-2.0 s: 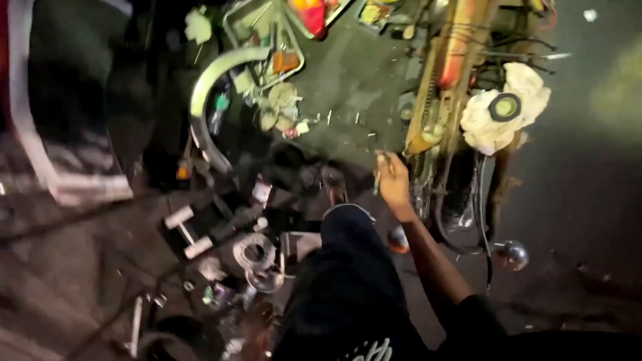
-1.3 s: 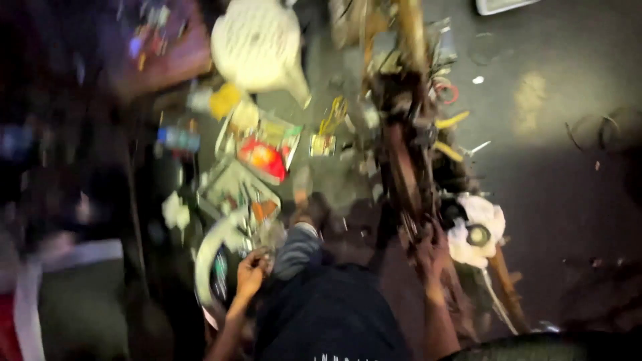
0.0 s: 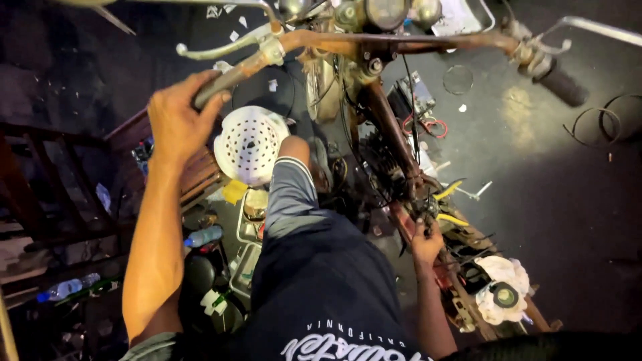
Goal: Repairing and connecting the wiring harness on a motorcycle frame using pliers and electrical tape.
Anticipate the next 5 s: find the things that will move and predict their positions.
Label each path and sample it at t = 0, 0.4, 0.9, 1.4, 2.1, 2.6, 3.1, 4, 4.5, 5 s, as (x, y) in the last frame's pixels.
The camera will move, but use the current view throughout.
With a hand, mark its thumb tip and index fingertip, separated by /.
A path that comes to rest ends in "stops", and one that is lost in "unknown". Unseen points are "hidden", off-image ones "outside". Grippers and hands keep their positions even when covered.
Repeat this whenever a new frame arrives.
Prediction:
black zip tie: hidden hidden hidden hidden hidden hidden (356, 169) (318, 179) (337, 203) (355, 226)
rusty motorcycle handlebar: (373, 45) (375, 43) (415, 28) stops
white plastic stool: (251, 145) (251, 145) (251, 145) (251, 145) hidden hidden hidden hidden (291, 177) (294, 176)
left hand: (229, 94)/(219, 73) (219, 33)/(215, 14) (175, 66)/(172, 47) (312, 69)/(306, 64) (312, 28)/(301, 0) (334, 52)/(321, 26) (321, 52)/(319, 27) (275, 165)/(277, 162) (264, 190)/(267, 185) unknown
right hand: (422, 219)/(426, 216) (419, 204)/(423, 199) (410, 183)/(412, 180) (382, 166)/(380, 167) (378, 152)/(369, 154) (387, 148)/(384, 145) (353, 156)/(364, 158) (315, 190)/(317, 188) (342, 210)/(341, 209) (351, 212)/(352, 213)

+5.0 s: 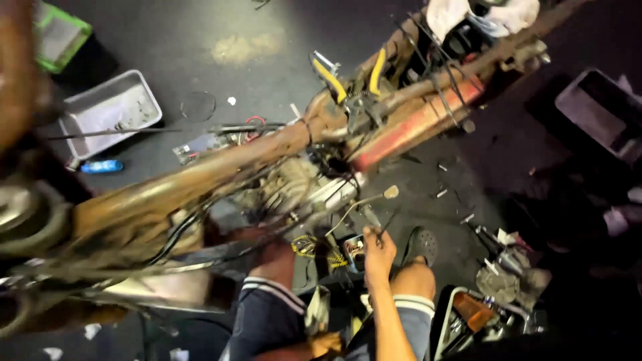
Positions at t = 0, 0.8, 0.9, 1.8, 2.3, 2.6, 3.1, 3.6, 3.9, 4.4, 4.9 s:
yellow-handled pliers: (356, 92) (356, 92) (356, 92) (356, 92) (356, 92) (355, 83) (379, 62) (382, 66) stops
black zip tie: (387, 223) (396, 238) (392, 236) (387, 221) hidden hidden hidden (429, 105) (434, 113) (356, 136) (356, 122)
right hand: (364, 230)/(366, 229) (378, 247)/(381, 245) (377, 246)/(380, 244) (374, 232)/(374, 226) (351, 125)/(352, 101) (380, 95)/(382, 90) (410, 71)/(415, 65) (447, 79)/(430, 65) (454, 107)/(424, 76) (349, 138)/(357, 130) (344, 140)/(355, 133)

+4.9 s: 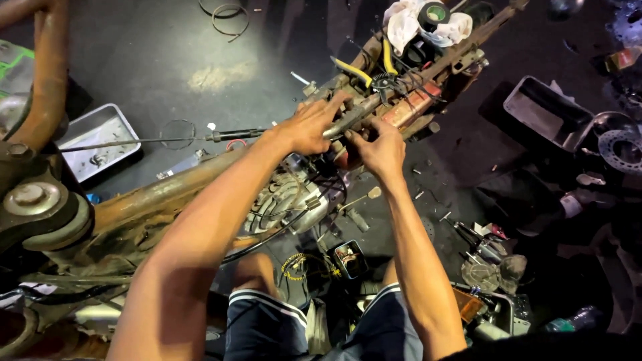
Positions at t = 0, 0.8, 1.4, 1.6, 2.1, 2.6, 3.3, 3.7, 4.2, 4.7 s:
black zip tie: (357, 120) (358, 119) (357, 109) (357, 109) (357, 109) (365, 114) (359, 112) (343, 141) (336, 141) (337, 136)
left hand: (330, 147)/(345, 91) (328, 149)/(335, 113) (331, 148)/(347, 112) (327, 147)/(347, 108) (325, 149)/(344, 105) (339, 159)/(338, 148) (334, 148)/(338, 148) (341, 150)/(334, 161) (340, 148)/(339, 163) (344, 147)/(343, 154)
right hand: (347, 136)/(357, 130) (346, 136)/(355, 127) (348, 139)/(356, 128) (346, 139)/(355, 127) (347, 140)/(356, 129) (345, 142)/(354, 135) (343, 137)/(356, 139) (360, 65)/(358, 64) (323, 84)/(319, 76) (327, 103)/(325, 90)

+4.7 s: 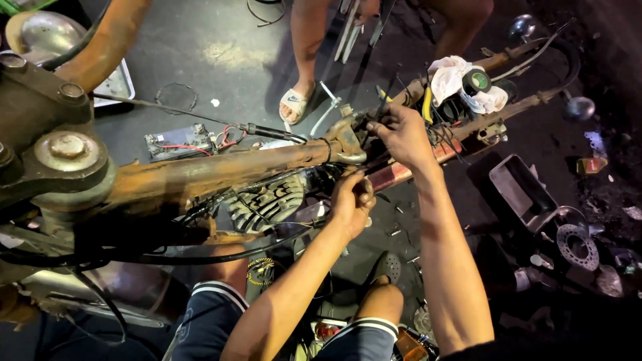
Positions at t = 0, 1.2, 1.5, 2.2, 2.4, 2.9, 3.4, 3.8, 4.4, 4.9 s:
black zip tie: (363, 160) (369, 167) (369, 163) (370, 173) (365, 170) (367, 167) (365, 167) (368, 168) (367, 167) (375, 160)
left hand: (364, 173)/(362, 178) (355, 176)/(360, 178) (362, 192)/(366, 193) (373, 198)/(368, 178) (360, 188)/(359, 176) (361, 185)/(361, 181) (363, 183)/(363, 179) (358, 189)/(360, 178) (352, 169)/(356, 162) (346, 171)/(364, 147)
right hand: (366, 127)/(368, 115) (379, 173)/(382, 164) (374, 174)/(376, 163) (370, 179)/(372, 170) (364, 183)/(366, 173) (378, 176)/(378, 167) (374, 175)/(375, 166) (377, 172)/(380, 164) (378, 175)/(381, 171) (387, 154)/(390, 149)

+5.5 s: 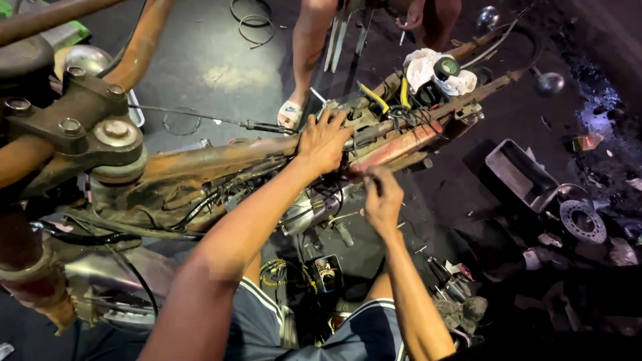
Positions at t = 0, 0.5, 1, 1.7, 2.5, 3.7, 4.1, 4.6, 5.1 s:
black zip tie: (356, 160) (361, 153) (354, 162) (354, 150) (352, 145) (355, 150) (355, 155) stops
left hand: (336, 154)/(350, 135) (338, 153)/(351, 135) (339, 153)/(351, 134) (341, 154)/(348, 140) (342, 153)/(351, 145) (349, 152)/(360, 150) (349, 151)/(358, 148) (340, 123)/(359, 101) (332, 116)/(353, 99)
right hand: (365, 175)/(364, 172) (376, 165)/(371, 161) (362, 171)/(359, 170) (358, 154)/(362, 155) (352, 147)/(353, 164) (355, 152)/(353, 166) (359, 161)/(354, 169) (387, 119)/(397, 110) (382, 116)/(392, 105)

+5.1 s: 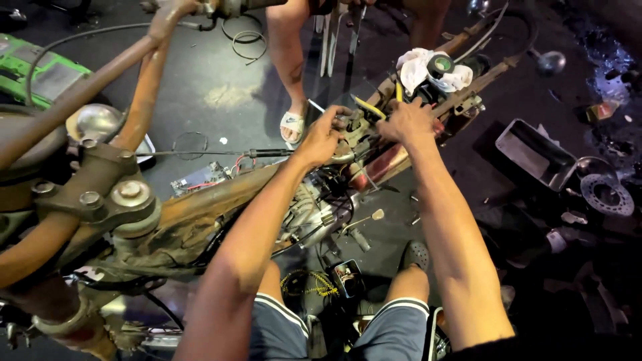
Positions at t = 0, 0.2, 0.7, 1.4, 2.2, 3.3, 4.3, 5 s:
yellow-handled pliers: (386, 109) (389, 105) (443, 86) (538, 265) (430, 189) (384, 162) (376, 289) (384, 135)
left hand: (331, 132)/(349, 113) (331, 131)/(346, 113) (333, 129)/(348, 108) (337, 133)/(349, 111) (359, 162)/(362, 160) (362, 143)/(358, 146) (359, 326)/(363, 310) (340, 322)/(342, 301)
right hand: (381, 122)/(390, 110) (382, 124)/(388, 112) (435, 84)/(437, 74) (550, 304)/(548, 231) (417, 209)/(411, 180) (383, 166)/(372, 147) (369, 284)/(385, 264) (380, 223)/(389, 198)

